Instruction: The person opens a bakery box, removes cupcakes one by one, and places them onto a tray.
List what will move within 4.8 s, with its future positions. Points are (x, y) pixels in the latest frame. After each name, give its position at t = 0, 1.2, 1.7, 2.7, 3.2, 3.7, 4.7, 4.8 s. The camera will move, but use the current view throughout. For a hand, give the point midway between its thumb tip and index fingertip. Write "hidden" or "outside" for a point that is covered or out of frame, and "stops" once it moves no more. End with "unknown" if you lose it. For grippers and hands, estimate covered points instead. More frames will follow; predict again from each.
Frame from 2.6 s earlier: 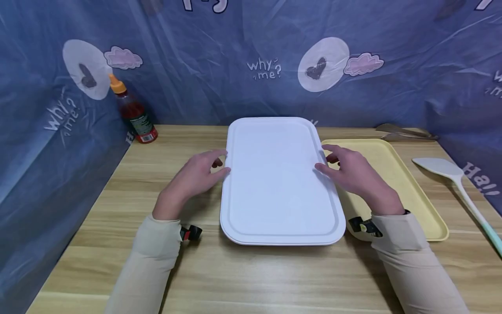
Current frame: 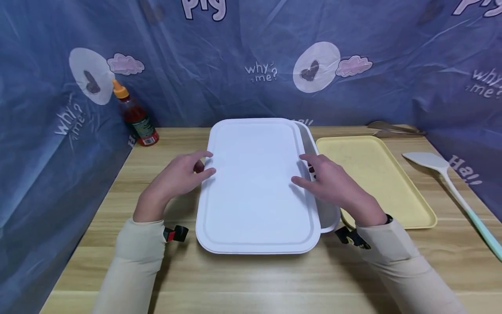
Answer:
white rectangular box lid: (256, 181) (218, 184) (192, 185) (173, 184) (163, 188) (164, 191) (173, 197) (174, 198)
left hand: (217, 164) (176, 173) (151, 174) (138, 177) (131, 181) (135, 184) (150, 186) (150, 188)
right hand: (303, 168) (263, 173) (236, 173) (210, 173) (195, 176) (189, 180) (202, 187) (202, 187)

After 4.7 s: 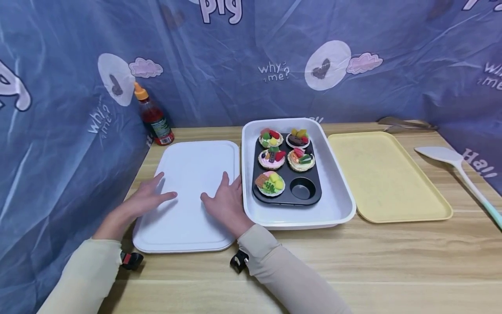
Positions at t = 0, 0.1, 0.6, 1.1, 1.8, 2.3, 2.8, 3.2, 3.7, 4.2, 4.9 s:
left hand: (170, 183) (170, 184) (174, 183) (177, 178) (217, 168) (241, 167) (248, 168) (249, 171) (249, 172) stops
right hand: (219, 182) (220, 183) (220, 182) (212, 175) (255, 119) (278, 114) (272, 121) (272, 123) (271, 128) (271, 133) (269, 136)

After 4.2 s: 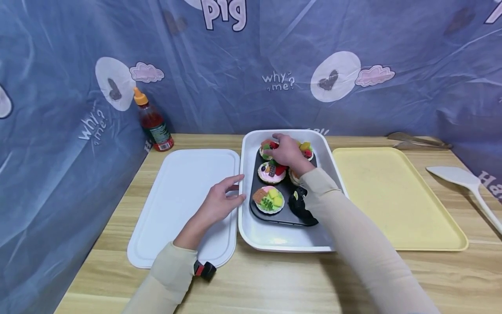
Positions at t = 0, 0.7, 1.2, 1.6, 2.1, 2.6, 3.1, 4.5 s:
cream cupcake with red, green and yellow fruit: (270, 150) (269, 150) (271, 151) (272, 150) (272, 149) (272, 149) (273, 147) (298, 141)
right hand: (274, 143) (271, 146) (269, 149) (270, 148) (272, 145) (270, 145) (272, 141) (295, 132)

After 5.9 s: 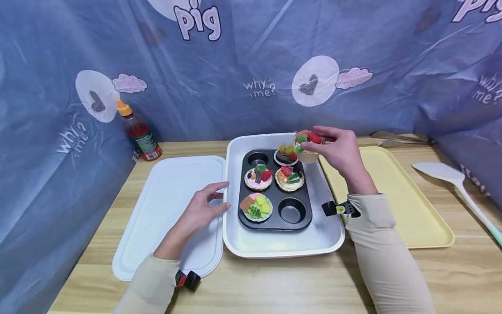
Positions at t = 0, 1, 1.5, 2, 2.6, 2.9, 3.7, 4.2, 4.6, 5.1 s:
cream cupcake with red, green and yellow fruit: (308, 146) (326, 140) (333, 141) (339, 146) (340, 150) (340, 152) (341, 155) stops
right hand: (314, 135) (334, 129) (340, 131) (345, 137) (346, 142) (346, 144) (348, 148) (350, 148) (352, 137) (329, 128)

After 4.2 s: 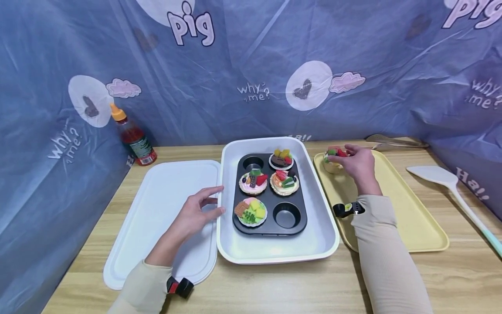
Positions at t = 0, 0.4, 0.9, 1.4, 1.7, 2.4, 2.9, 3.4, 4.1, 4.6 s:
right hand: (344, 151) (346, 141) (322, 132) (283, 137) (275, 131) (274, 141) (278, 147) (280, 151) (279, 156) (278, 156)

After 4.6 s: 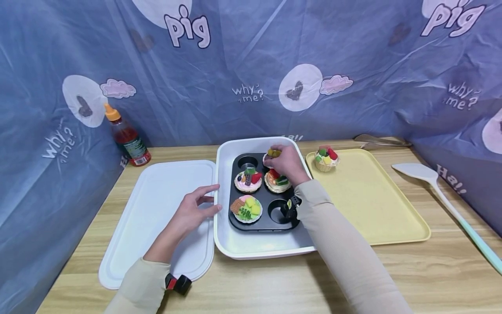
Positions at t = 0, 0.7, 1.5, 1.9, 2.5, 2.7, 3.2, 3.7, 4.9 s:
chocolate cupcake with yellow fruit: (274, 158) (273, 159) (273, 160) (272, 159) (272, 159) (272, 159) (272, 159) (274, 155) (287, 152)
right hand: (272, 155) (271, 156) (270, 157) (270, 157) (270, 158) (270, 158) (269, 158) (271, 152) (285, 145)

